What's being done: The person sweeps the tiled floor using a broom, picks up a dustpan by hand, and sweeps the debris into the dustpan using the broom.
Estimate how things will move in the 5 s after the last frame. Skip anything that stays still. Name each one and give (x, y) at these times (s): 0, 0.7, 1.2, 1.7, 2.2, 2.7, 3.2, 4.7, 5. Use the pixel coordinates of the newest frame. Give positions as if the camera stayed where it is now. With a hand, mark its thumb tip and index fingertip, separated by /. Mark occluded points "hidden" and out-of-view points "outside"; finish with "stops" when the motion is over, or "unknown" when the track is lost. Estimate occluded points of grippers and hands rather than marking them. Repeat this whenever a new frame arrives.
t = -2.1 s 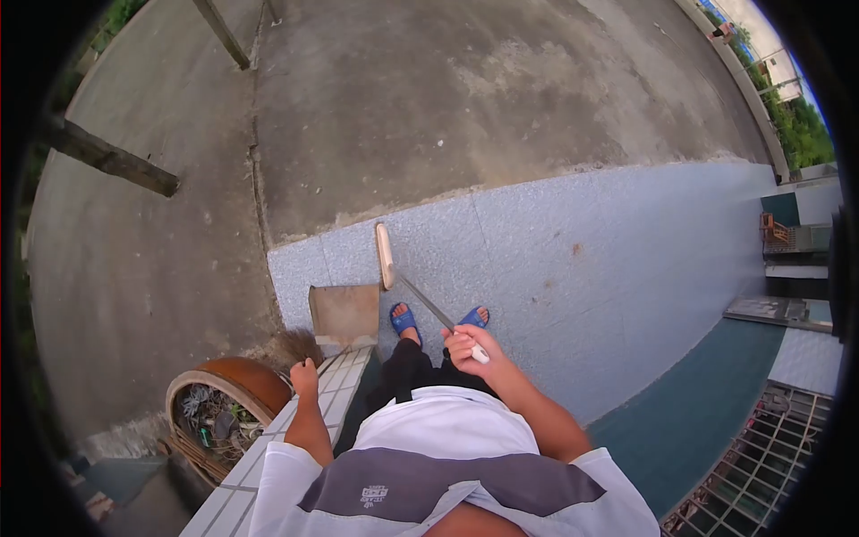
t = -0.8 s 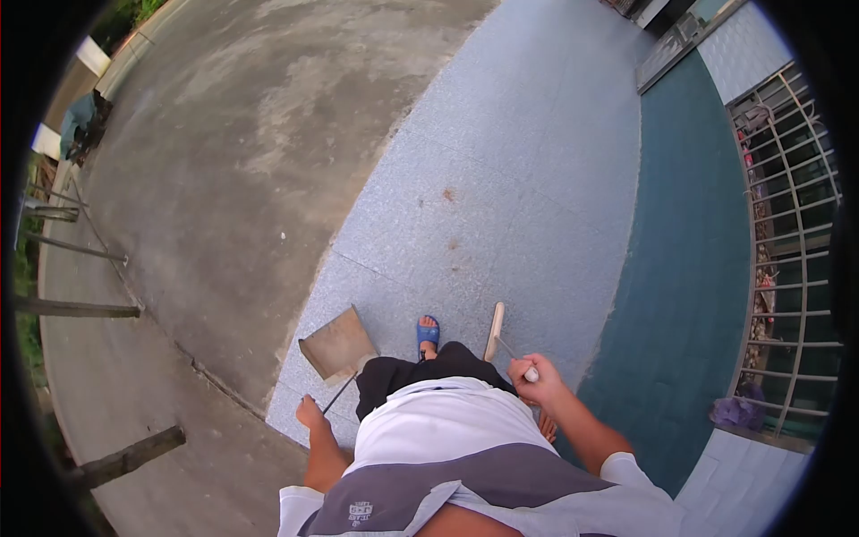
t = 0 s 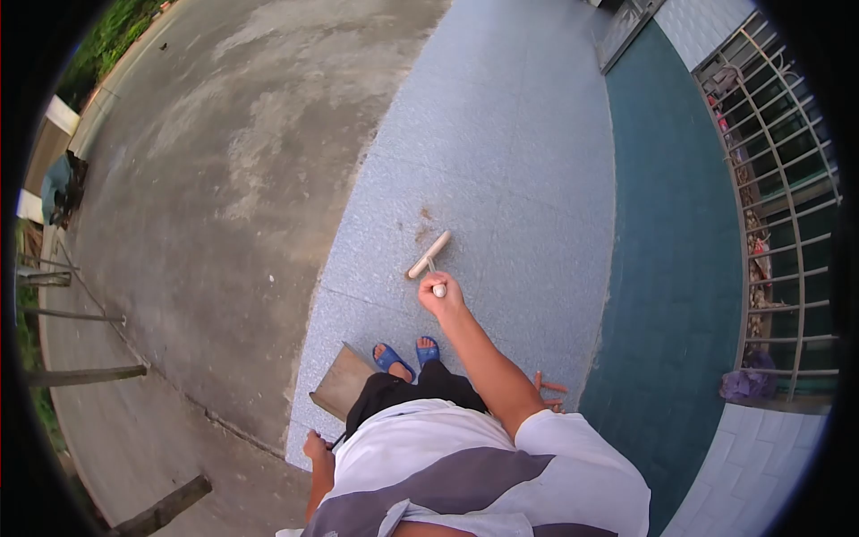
broom with cream head and metal handle: (429, 258) (439, 311) (314, 332) (351, 281) (318, 201) (402, 176) (441, 158) (487, 227) (444, 196)
long-handled metal dustpan: (342, 383) (324, 383) (317, 407) (324, 407) (328, 330) (343, 266) (351, 265) (362, 254) (361, 254)
small pile of brown debris: (425, 215) (425, 215) (425, 215) (425, 215) (425, 215) (425, 215) (421, 208) (411, 229) (411, 229)
left hand: (313, 431)/(319, 435) (300, 438)/(305, 442) (305, 458)/(311, 460) (309, 441)/(314, 444) (311, 395)/(319, 398) (301, 324)/(308, 330) (311, 299)/(313, 307) (324, 294)/(321, 298) (327, 292)/(324, 296)
right hand: (436, 273)/(440, 278) (402, 325)/(408, 325) (352, 359)/(353, 365) (417, 287)/(410, 294) (368, 213)/(365, 218) (471, 207)/(460, 206) (500, 204)/(493, 205) (447, 242)/(449, 241) (402, 214)/(404, 215)

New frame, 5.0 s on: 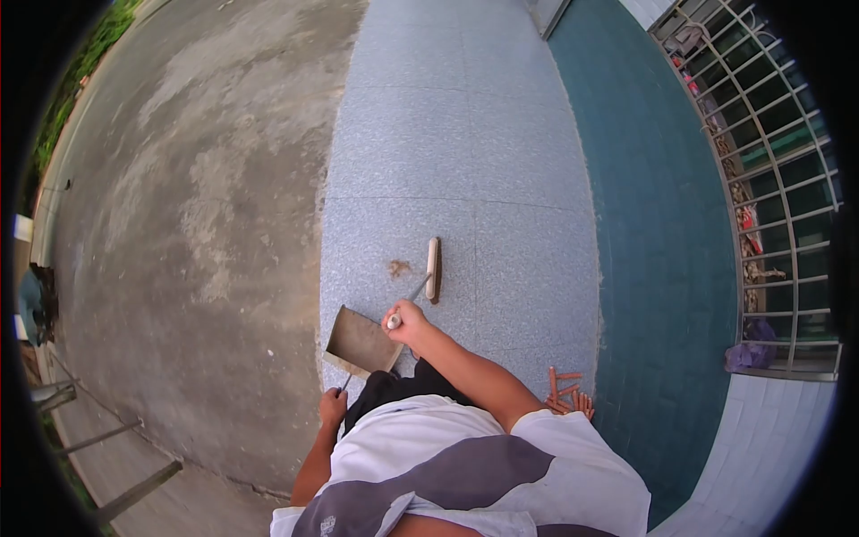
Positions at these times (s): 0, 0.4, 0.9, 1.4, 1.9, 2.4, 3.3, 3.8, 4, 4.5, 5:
broom with cream head and metal handle: (432, 274) (410, 252) (421, 227) (358, 301) (375, 298) (331, 335) (340, 326) (366, 319) (393, 316) (305, 362) (345, 307)
long-handled metal dustpan: (361, 342) (361, 336) (358, 310) (347, 303) (332, 318) (329, 316) (322, 330) (321, 331) (311, 337) (310, 335) (308, 345)
left hand: (344, 392)/(341, 394) (339, 369)/(337, 373) (343, 336)/(341, 343) (340, 322)/(337, 328) (318, 333)/(316, 337) (320, 341)/(318, 343) (308, 352)/(307, 352) (300, 348)/(300, 349) (294, 348)/(293, 348) (294, 358)/(293, 357) (291, 367)/(292, 367)
right hand: (394, 305)/(398, 307) (468, 304)/(466, 310) (435, 319)/(434, 326) (433, 380)/(436, 386) (453, 396)/(451, 399) (414, 404)/(412, 410) (410, 402)/(413, 406) (449, 413)/(448, 417) (423, 403)/(424, 406) (413, 413)/(408, 420) (394, 395)/(395, 398)

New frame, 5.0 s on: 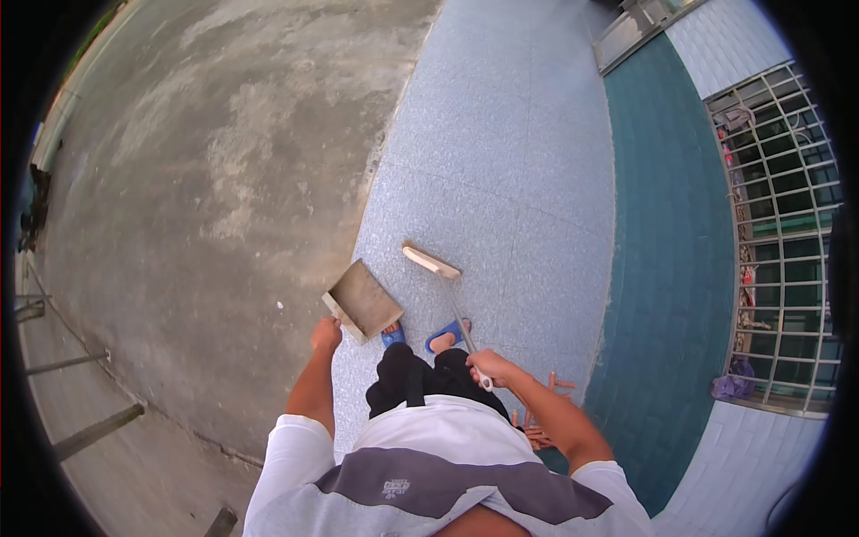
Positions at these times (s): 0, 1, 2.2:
broom with cream head and metal handle: (436, 266) (417, 289) (377, 336)
long-handled metal dustpan: (362, 301) (343, 307) (353, 320)
left hand: (338, 322)/(336, 322) (326, 326)/(323, 325) (320, 348)/(320, 349)
right hand: (470, 362)/(469, 366) (444, 352)/(442, 356) (474, 378)/(475, 384)

